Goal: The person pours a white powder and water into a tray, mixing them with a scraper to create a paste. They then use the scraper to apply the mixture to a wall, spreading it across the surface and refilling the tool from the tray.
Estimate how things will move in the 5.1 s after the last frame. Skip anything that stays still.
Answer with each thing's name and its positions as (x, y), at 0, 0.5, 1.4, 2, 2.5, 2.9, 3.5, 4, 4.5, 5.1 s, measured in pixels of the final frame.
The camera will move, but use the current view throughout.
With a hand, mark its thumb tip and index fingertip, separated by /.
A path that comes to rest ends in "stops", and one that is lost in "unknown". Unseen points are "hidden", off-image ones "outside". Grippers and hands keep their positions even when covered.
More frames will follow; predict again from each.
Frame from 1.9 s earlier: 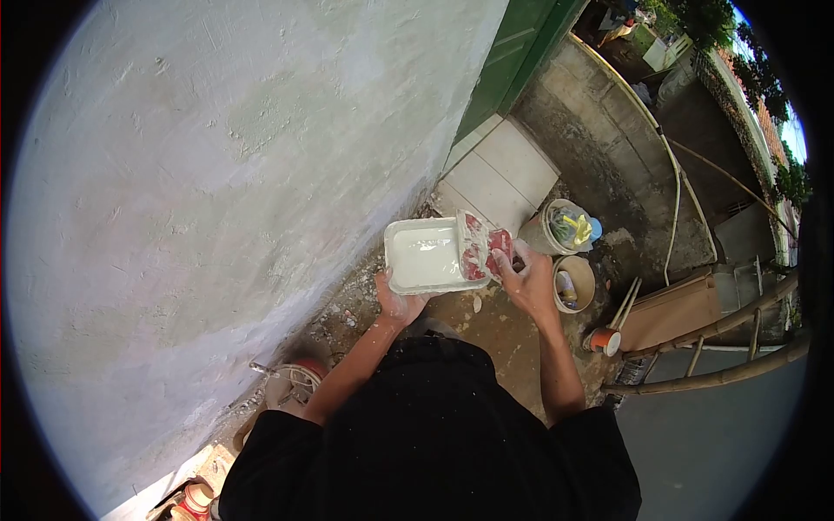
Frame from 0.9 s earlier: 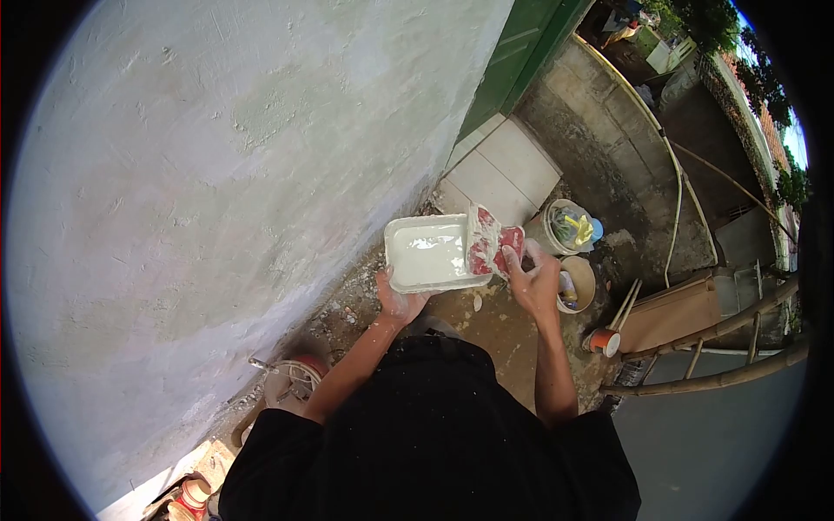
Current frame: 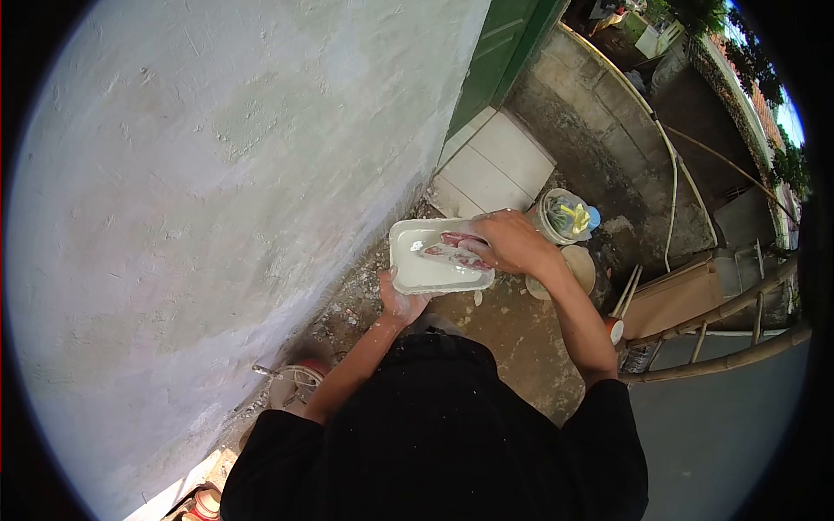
white rectangular plastic tray: (440, 257) (439, 258) (439, 250) (451, 214) (454, 181) (441, 169) (438, 159) (447, 150) (450, 155) (458, 153)
red plastic scraper: (456, 251) (444, 257) (436, 249) (451, 209) (463, 152) (475, 148) (478, 95) (477, 31) (478, 85) (494, 17)
left hand: (389, 264)/(427, 242) (381, 266)/(426, 245) (390, 258)/(425, 240) (402, 222)/(437, 208) (408, 185)/(436, 174) (397, 167)/(428, 161) (398, 160)/(422, 154) (416, 157)/(431, 146) (421, 164)/(434, 152) (430, 162)/(441, 149)
right hand: (471, 246)/(465, 235) (450, 252)/(455, 240) (435, 238)/(438, 229) (453, 196)/(449, 192) (475, 141)/(471, 143) (489, 151)/(484, 145) (486, 99)/(484, 98) (475, 26)/(474, 26) (484, 86)/(481, 82) (504, 21)/(499, 18)

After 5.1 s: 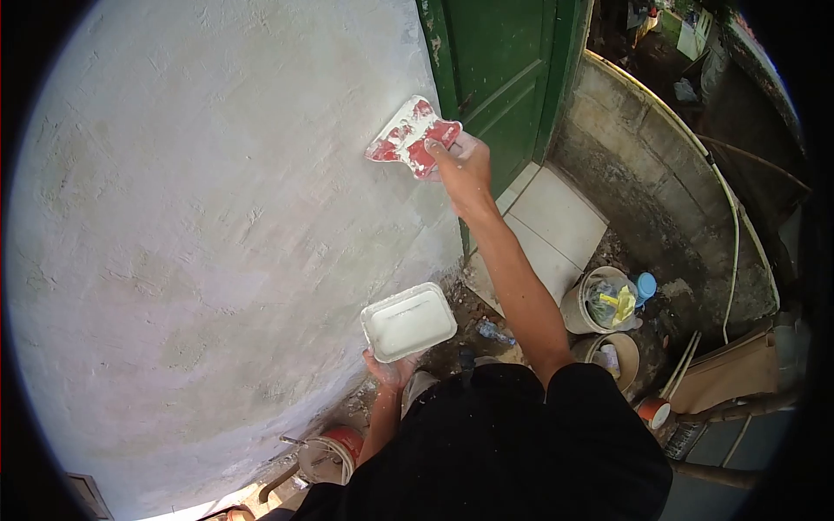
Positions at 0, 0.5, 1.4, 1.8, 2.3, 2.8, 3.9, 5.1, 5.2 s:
white rectangular plastic tray: (408, 322) (426, 311) (441, 311) (443, 307) (443, 307) (445, 306) (444, 307) (438, 315) (429, 320)
red plastic scraper: (413, 138) (449, 283) (427, 299) (435, 310) (439, 311) (440, 309) (447, 307) (443, 298) (439, 285)
left hand: (364, 348)/(394, 314) (385, 332)/(412, 305) (397, 328)/(427, 304) (399, 324)/(430, 300) (401, 324)/(432, 300) (402, 324)/(433, 300) (402, 324)/(433, 300) (393, 330)/(428, 307) (383, 337)/(416, 313)
right hand: (427, 142)/(425, 133) (464, 273)/(463, 263) (434, 288)/(433, 282) (435, 303)/(429, 294) (440, 302)/(430, 296) (438, 299)/(433, 295) (444, 297)/(440, 292) (443, 281)/(438, 278) (443, 269)/(438, 265)

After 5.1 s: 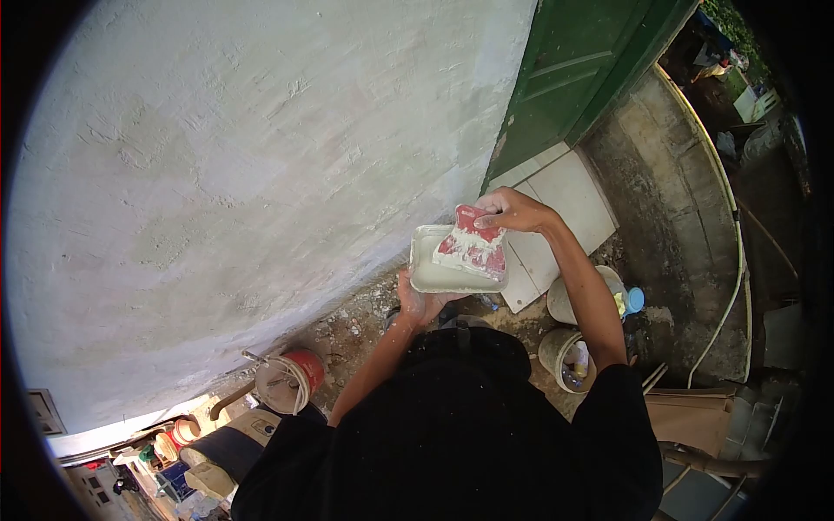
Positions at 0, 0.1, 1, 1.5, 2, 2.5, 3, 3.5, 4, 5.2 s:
white rectangular plastic tray: (457, 260) (445, 263) (365, 293) (369, 285) (372, 283) (373, 286) (374, 287) stops
red plastic scraper: (472, 244) (470, 229) (454, 192) (448, 187) (458, 210) (456, 195) (447, 190) (460, 206) (457, 192) (479, 217)
left hand: (406, 263)/(446, 249) (393, 269)/(432, 252) (320, 305)/(348, 284) (324, 297)/(351, 276) (328, 295)/(353, 272) (330, 299)/(356, 277) (330, 299)/(357, 275) (329, 304)/(354, 280) stops
right hand: (477, 225)/(470, 221) (480, 213)/(474, 208) (449, 188)/(454, 186) (443, 186)/(447, 182) (457, 215)/(463, 213) (455, 196)/(458, 190) (442, 186)/(444, 180) (459, 212)/(464, 207) (456, 194)/(459, 188) (482, 224)/(482, 221)

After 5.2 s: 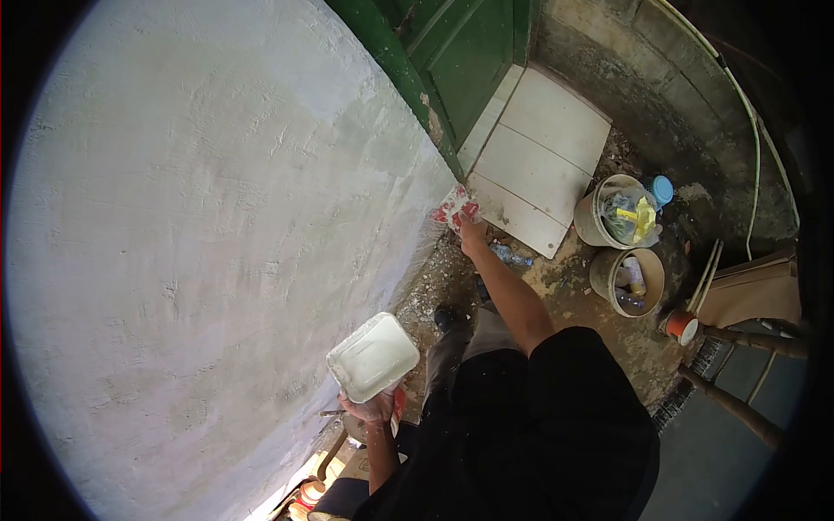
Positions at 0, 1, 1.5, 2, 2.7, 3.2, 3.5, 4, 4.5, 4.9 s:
white rectangular plastic tray: (373, 357) (367, 344) (369, 335) (367, 336) (366, 334) (370, 338) (373, 330) (369, 332) stops
red plastic scraper: (455, 207) (435, 173) (445, 176) (438, 172) (446, 187) (432, 180) (435, 189) stops
left hand: (338, 390)/(356, 352) (327, 374)/(347, 340) (326, 364)/(349, 330) (326, 368)/(347, 334) (325, 365)/(348, 330) (329, 369)/(351, 334) (330, 360)/(354, 326) (327, 362)/(350, 328) stops
right hand: (461, 213)/(461, 209) (431, 175)/(428, 171) (445, 180)/(445, 178) (434, 173)/(430, 171) (447, 190)/(446, 185) (430, 181)/(425, 181) (440, 195)/(436, 194) (433, 184)/(429, 185) (437, 193)/(433, 193) (443, 194)/(440, 191)

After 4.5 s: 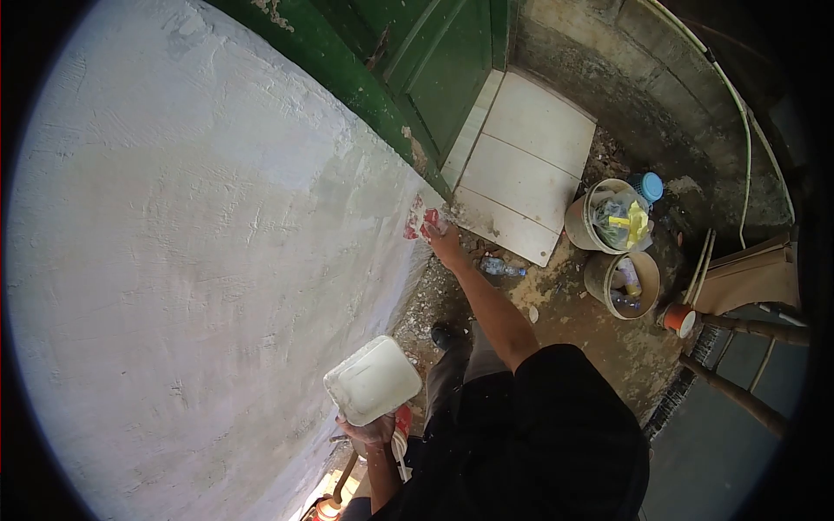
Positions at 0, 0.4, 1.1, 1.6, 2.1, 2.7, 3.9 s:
white rectangular plastic tray: (373, 380) (368, 383) (367, 385) (366, 386) (368, 385) (373, 379) (402, 375)
red plastic scraper: (422, 220) (428, 217) (430, 216) (430, 204) (427, 203) (426, 217) (462, 346)
left hand: (335, 412)/(355, 375) (332, 415)/(350, 379) (331, 419)/(349, 382) (331, 420)/(347, 384) (332, 418)/(349, 381) (335, 413)/(355, 375) (355, 406)/(381, 368)
right hand: (426, 227)/(422, 226) (432, 224)/(429, 220) (435, 219)/(432, 220) (435, 207)/(431, 205) (430, 206)/(427, 203) (430, 220)/(429, 216) (498, 357)/(484, 354)

